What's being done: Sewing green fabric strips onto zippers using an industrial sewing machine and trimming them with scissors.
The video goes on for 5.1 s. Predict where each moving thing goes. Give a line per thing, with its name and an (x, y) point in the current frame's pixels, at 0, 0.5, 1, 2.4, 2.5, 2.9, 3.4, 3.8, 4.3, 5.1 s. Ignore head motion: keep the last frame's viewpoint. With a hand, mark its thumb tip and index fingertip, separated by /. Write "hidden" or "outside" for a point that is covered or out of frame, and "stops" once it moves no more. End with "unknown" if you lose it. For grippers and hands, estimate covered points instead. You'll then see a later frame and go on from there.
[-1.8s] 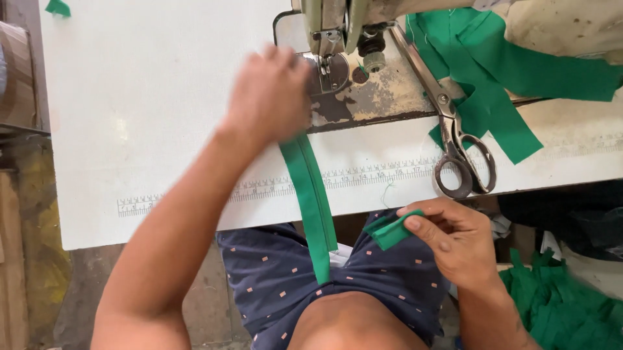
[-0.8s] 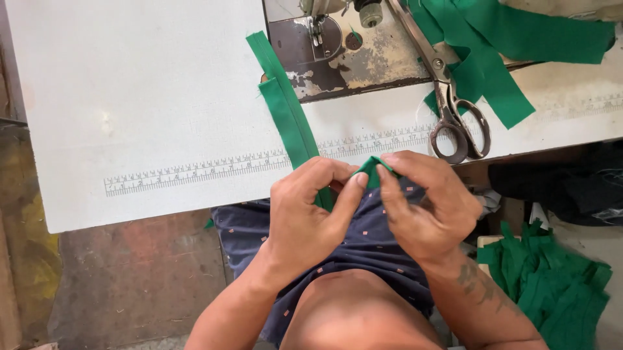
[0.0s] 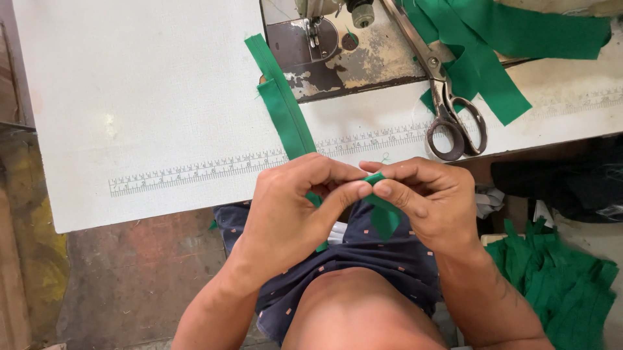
green fabric strip: (382, 206) (365, 177) (327, 203) (323, 158) (333, 157) (327, 163) (317, 179) (332, 213) (329, 156) (323, 150)
left hand: (368, 187)/(366, 185) (352, 155)/(346, 163) (284, 147)/(280, 155) (290, 111)/(299, 102) (292, 110)/(298, 109) (293, 114)/(301, 110) (296, 116)/(300, 109) (294, 140)/(294, 142) (300, 69)/(295, 75) (297, 75)/(286, 63)
right hand: (376, 185)/(380, 180) (355, 205)/(371, 199) (338, 242)/(338, 237) unknown

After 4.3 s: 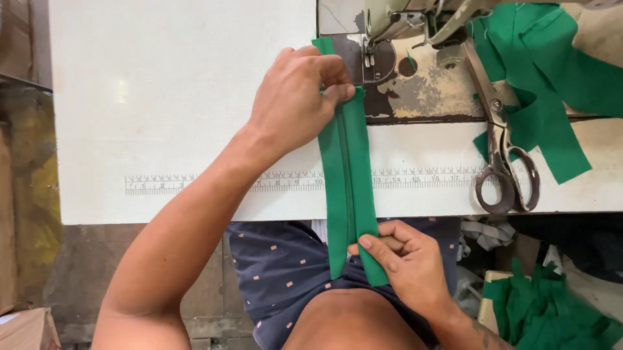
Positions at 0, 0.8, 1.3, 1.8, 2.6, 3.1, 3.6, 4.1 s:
green zipper with fabric sewn on: (336, 160) (336, 160) (348, 168) (358, 156) (362, 151) (362, 156) (362, 140) (362, 134)
green fabric strip: (363, 185) (358, 177) (371, 174) (381, 153) (382, 137) (382, 140) (387, 140) (387, 135)
left hand: (351, 88)/(343, 93) (345, 93)/(338, 81) (361, 147)/(345, 95) (375, 146)/(365, 86) (377, 138)/(362, 97) (375, 141)/(366, 103) (376, 119)/(369, 84) (375, 110)/(368, 74)
right hand: (365, 242)/(371, 242) (363, 242)/(360, 241) (394, 259)/(402, 222) (371, 158)/(370, 97) (372, 158)/(371, 96) (374, 159)/(372, 98) (382, 146)/(378, 79) (384, 140)/(381, 73)

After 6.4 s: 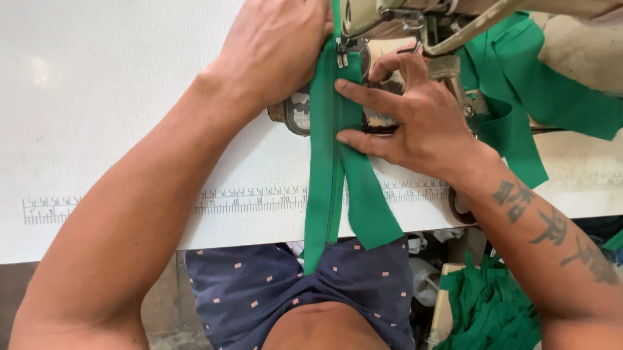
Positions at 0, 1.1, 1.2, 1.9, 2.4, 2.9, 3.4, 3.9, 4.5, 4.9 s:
green zipper with fabric sewn on: (324, 131) (324, 198) (330, 135) stops
green fabric strip: (356, 157) (364, 167) (367, 149) stops
large metal scissors: (467, 112) (467, 112) (467, 112) (483, 140) (489, 261) (527, 128) (481, 118) stops
left hand: (317, 23)/(313, 25) (355, 153)/(379, 141) (358, 186)/(408, 175) (240, 153)/(280, 152) (291, 176)/(287, 219) (318, 156)/(314, 152) (322, 38)/(319, 44) (329, 41)/(324, 49) (336, 49)/(331, 50) (333, 44)/(327, 52)
right hand: (351, 136)/(344, 87) (400, 139)/(372, 146) (410, 224)/(387, 241) (502, 192)/(496, 176) (516, 342)/(520, 262) (510, 180)/(513, 150) unknown

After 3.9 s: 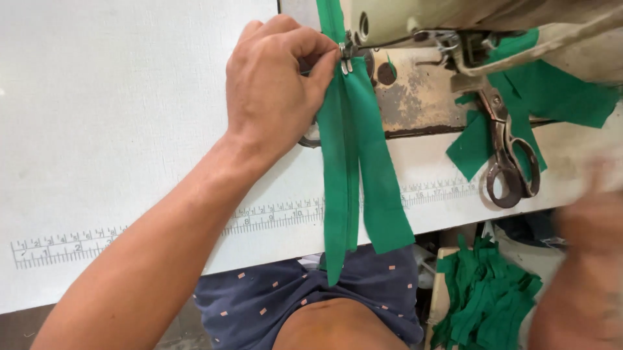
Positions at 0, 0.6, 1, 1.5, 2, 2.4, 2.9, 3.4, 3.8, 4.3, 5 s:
green zipper with fabric sewn on: (338, 136) (338, 136) (338, 136) (338, 136) (338, 136) (338, 136) (338, 136) (338, 136) (338, 136) (338, 136) (341, 168)
left hand: (335, 49)/(330, 58) (343, 59)/(338, 59) (341, 54)/(334, 62) (340, 50)/(333, 60) (338, 50)/(331, 61) (337, 51)/(332, 64) (337, 50)/(332, 64) (340, 51)/(335, 62) (347, 53)/(339, 57) (338, 47)/(333, 27) (364, 131)/(348, 87)

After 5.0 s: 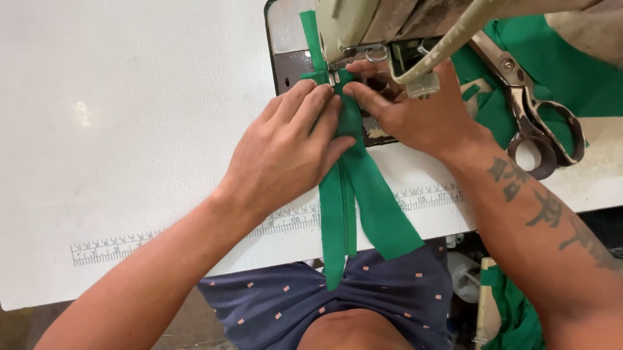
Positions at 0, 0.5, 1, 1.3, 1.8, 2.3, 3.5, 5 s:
left hand: (353, 139)/(332, 99) (351, 137)/(334, 97) (356, 156)/(334, 119) (356, 156)/(335, 119) (357, 157)/(338, 116) (356, 157)/(337, 118) (354, 132)/(335, 95) (350, 137)/(335, 91)
right hand: (369, 81)/(359, 64) (409, 76)/(384, 71) (353, 140)/(351, 109) (349, 149)/(341, 109) (350, 149)/(342, 107) (350, 146)/(342, 110) (353, 131)/(344, 86) (348, 122)/(341, 82)

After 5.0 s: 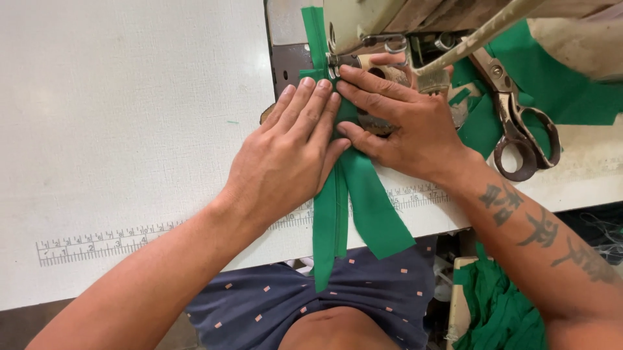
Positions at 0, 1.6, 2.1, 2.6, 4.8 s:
green zipper with fabric sewn on: (332, 175) hidden (326, 177) (333, 179) (330, 158)
right hand: (345, 125)/(342, 86) (386, 120)/(387, 121) unknown

